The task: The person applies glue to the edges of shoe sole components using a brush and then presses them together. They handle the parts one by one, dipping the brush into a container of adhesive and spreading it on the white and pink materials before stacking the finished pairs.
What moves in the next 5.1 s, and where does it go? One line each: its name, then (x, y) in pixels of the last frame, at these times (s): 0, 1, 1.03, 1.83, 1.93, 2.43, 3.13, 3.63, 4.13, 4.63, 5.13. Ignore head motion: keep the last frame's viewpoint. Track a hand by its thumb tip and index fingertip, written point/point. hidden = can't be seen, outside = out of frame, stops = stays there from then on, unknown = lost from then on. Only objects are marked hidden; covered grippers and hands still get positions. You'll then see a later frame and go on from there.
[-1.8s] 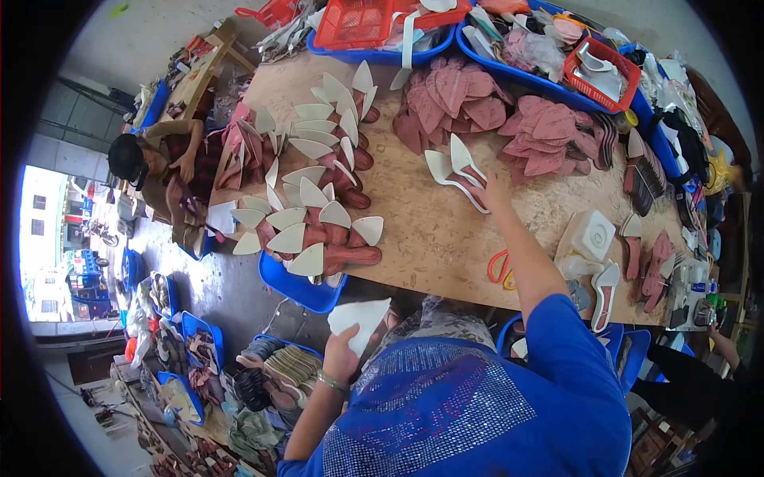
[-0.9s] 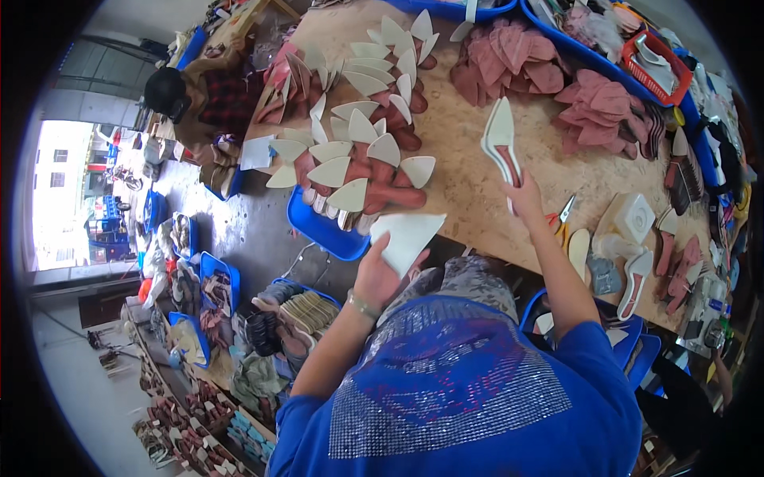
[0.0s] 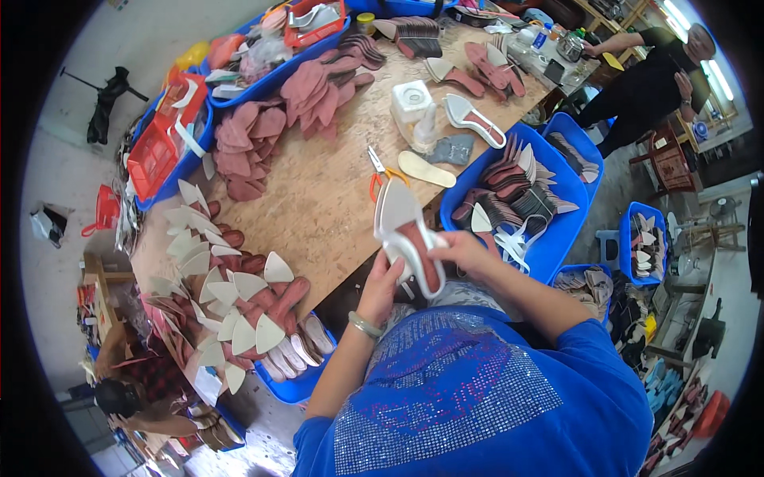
white-edged pink insoles, stacked: (413, 248) (471, 130) (471, 128) (482, 116) (483, 115) (479, 114) (482, 108) stops
left hand: (397, 259)/(399, 248) (351, 337)/(346, 334) (351, 336)/(346, 333) (360, 328)/(355, 324) (362, 325)/(356, 320) (369, 313)/(363, 308) (377, 321)/(371, 315) (358, 365)/(351, 357) (316, 396)/(308, 380) outside outside
right hand: (429, 253)/(424, 245) (484, 130)/(491, 121) (482, 131)/(488, 121) (495, 124)/(496, 124) (496, 123)/(497, 124) (492, 128)/(500, 128) (502, 72)/(504, 67) (368, 306)/(361, 304) (360, 348)/(355, 343) (363, 347)/(359, 344) (392, 319)/(389, 314)

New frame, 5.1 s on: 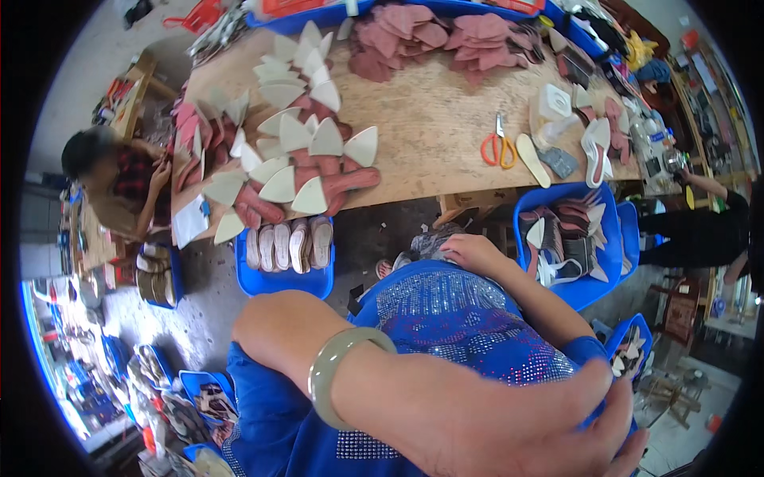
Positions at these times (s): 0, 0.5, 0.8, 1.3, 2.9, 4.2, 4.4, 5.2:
bunch of white straps: (554, 271) (554, 271) (554, 271) (554, 271) (560, 275) (542, 271) (530, 268) (681, 161)
left hand: (593, 396)/(642, 410) (725, 248)/(732, 246) (705, 175)/(709, 203) (657, 164)/(655, 169) (537, 250)/(536, 253) (543, 262)/(542, 257) (525, 269)/(523, 263) (472, 267)/(470, 263)
right hand: (449, 257)/(447, 251) (531, 238)/(528, 231) (538, 254)/(537, 249) (544, 268)/(544, 267) (551, 299)/(551, 300) (534, 280)/(549, 278) (520, 273)/(532, 272) (670, 159)/(675, 157)

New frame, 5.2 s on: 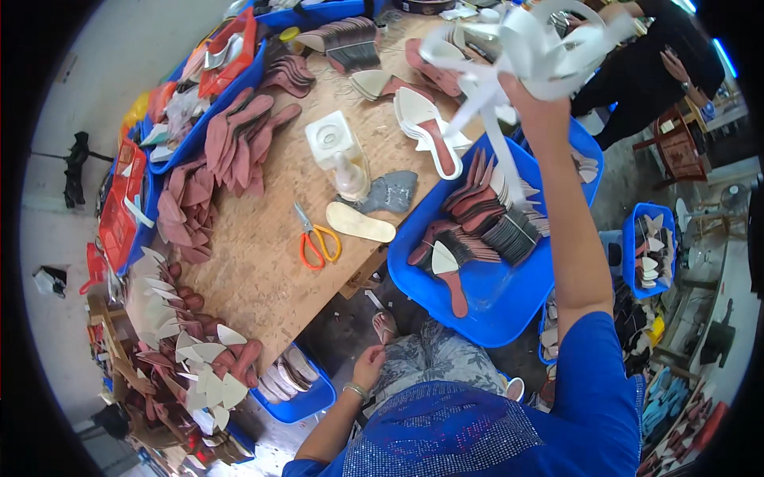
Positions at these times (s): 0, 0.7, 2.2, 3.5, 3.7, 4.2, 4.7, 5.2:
bunch of white straps: (525, 57) (425, 118) stops
bundle of pink and black insoles: (521, 231) (521, 231) (523, 243) (470, 310) (395, 308) (279, 289) (275, 289) (279, 277)
thin rubber band: (521, 229) hidden (520, 239) (463, 341) (390, 348) (267, 306) (264, 310) (278, 307)
left hand: (383, 354)/(383, 349) (381, 355)/(381, 351) (509, 258)/(494, 246) (454, 351)/(438, 317) (388, 356)/(376, 334) (273, 318)/(268, 304) (269, 305)/(259, 308) (277, 261)/(249, 258)
right hand: (501, 78)/(512, 60) (464, 182)/(478, 164) (528, 248)/(527, 248) (483, 335)/(483, 313) (416, 333)/(414, 308) (284, 270)/(292, 248) (288, 298)/(275, 285) (299, 300)/(295, 291)

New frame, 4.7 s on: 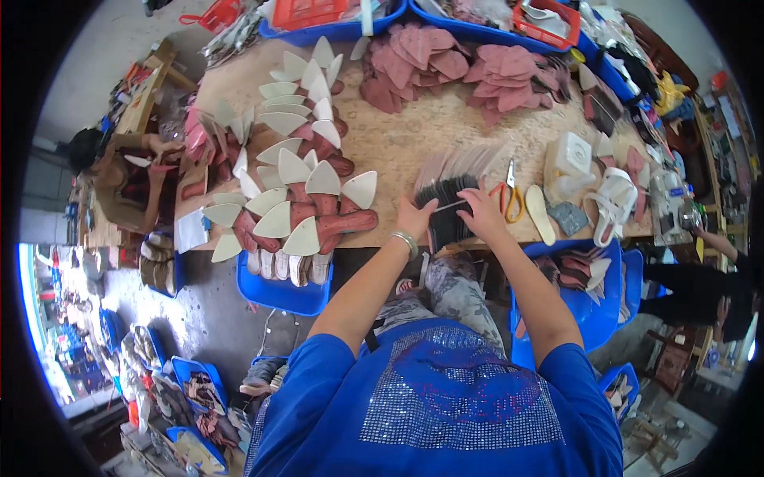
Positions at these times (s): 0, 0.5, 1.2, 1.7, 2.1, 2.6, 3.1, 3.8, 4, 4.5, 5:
bundle of pink and black insoles: (451, 197) (465, 190) (467, 199) (465, 204) (449, 203) (462, 186) (452, 178) stops
pink insole with white toe: hidden hidden (485, 189) (485, 189) (485, 193) (501, 178) (513, 195) hidden hidden hidden (507, 170)
translucent plastic glue pot cap: (569, 187) (569, 187) (569, 187) (569, 187) (569, 187) (569, 187) (569, 187) (565, 189) (573, 187) (609, 203) (582, 197)
thin rubber band: (449, 205) (466, 219) hidden hidden hidden hidden hidden hidden hidden hidden hidden
left hand: (435, 202)/(407, 194) (480, 182)/(450, 154) (476, 175)/(449, 153) (477, 178)/(447, 154) (421, 189)/(395, 195) (456, 152)/(439, 136) (524, 163)/(518, 164) (550, 166)/(559, 163) (543, 176)/(560, 163) (544, 168)/(557, 158) (499, 175)/(502, 168)
right hand: (460, 214)/(462, 195) (470, 224)/(471, 215) (482, 288)/(480, 286) (526, 161)/(535, 150) (476, 214)/(486, 193) (491, 200)/(500, 179) (523, 212)/(537, 194) (567, 185)/(571, 188) (572, 190)/(577, 189) (619, 206)/(618, 209) (588, 196)/(593, 197)

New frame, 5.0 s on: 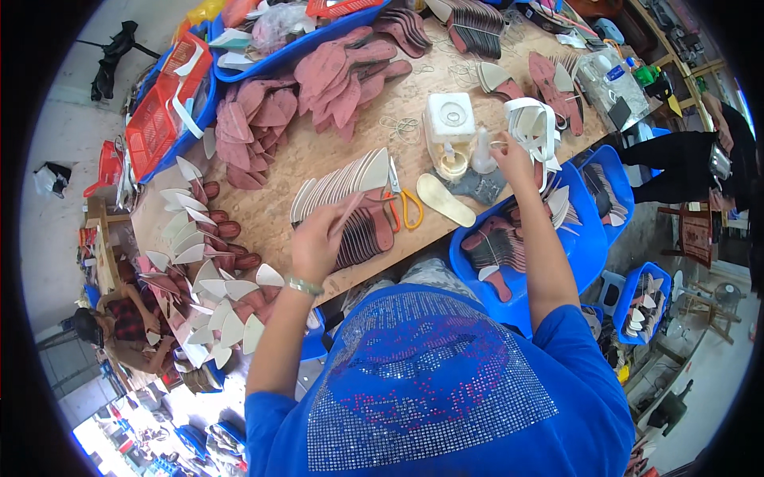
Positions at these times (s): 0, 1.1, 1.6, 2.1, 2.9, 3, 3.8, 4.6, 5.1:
pink insole with white toe: (347, 215) (375, 238) (375, 236) (374, 239) (376, 241) (375, 241) (369, 233) (384, 235) (386, 238)
cream glue brush: hidden (474, 168) (466, 172) (463, 166) (460, 164) (460, 164) (465, 164) (461, 182) (464, 178)
left hand: (342, 225)/(341, 215) (359, 247)/(367, 243) (363, 250)/(370, 245) (361, 254)/(368, 250) (363, 256)/(371, 252) (362, 256)/(370, 252) (352, 244)/(354, 239) (365, 239)/(370, 237) (369, 242)/(374, 240)
right hand: (491, 149)/(501, 143) (479, 181)/(479, 182) (477, 186)/(477, 180) (467, 171)/(469, 169) (467, 168)/(470, 167) (467, 168)/(470, 166) (469, 171)/(471, 168) (468, 204)/(471, 198) (470, 200)/(471, 192)

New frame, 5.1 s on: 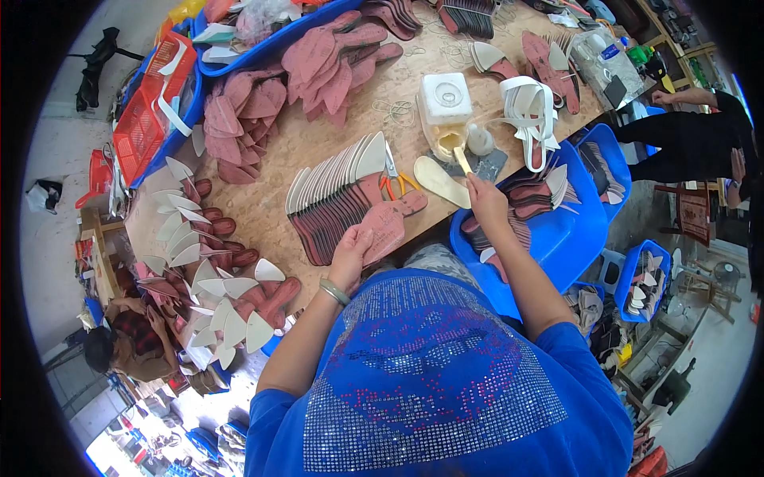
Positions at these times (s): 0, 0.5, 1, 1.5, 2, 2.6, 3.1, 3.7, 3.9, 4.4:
pink insole with white toe: (386, 224) (386, 227) (391, 221) (407, 208) (398, 209) stops
cream glue brush: (462, 160) (450, 161) (455, 154) (464, 157) (464, 172) (460, 148) (434, 213) (451, 187) (442, 176) (412, 196)
left hand: (368, 229)/(373, 227) (368, 235)/(373, 231) (374, 225)/(379, 222) (392, 211)/(397, 208) (384, 220)/(391, 220) (387, 226)/(393, 224) (382, 225)/(389, 224) (382, 224)/(386, 220) (385, 225)/(385, 215) (384, 228)/(377, 222)
right hand: (468, 181)/(470, 173) (462, 182)/(462, 172) (464, 180)/(464, 172) (470, 175)/(471, 167) (486, 187)/(475, 183) (472, 164)/(472, 160) (460, 229)/(455, 225) (465, 202)/(464, 199) (456, 191)/(456, 185) (436, 210)/(432, 203)

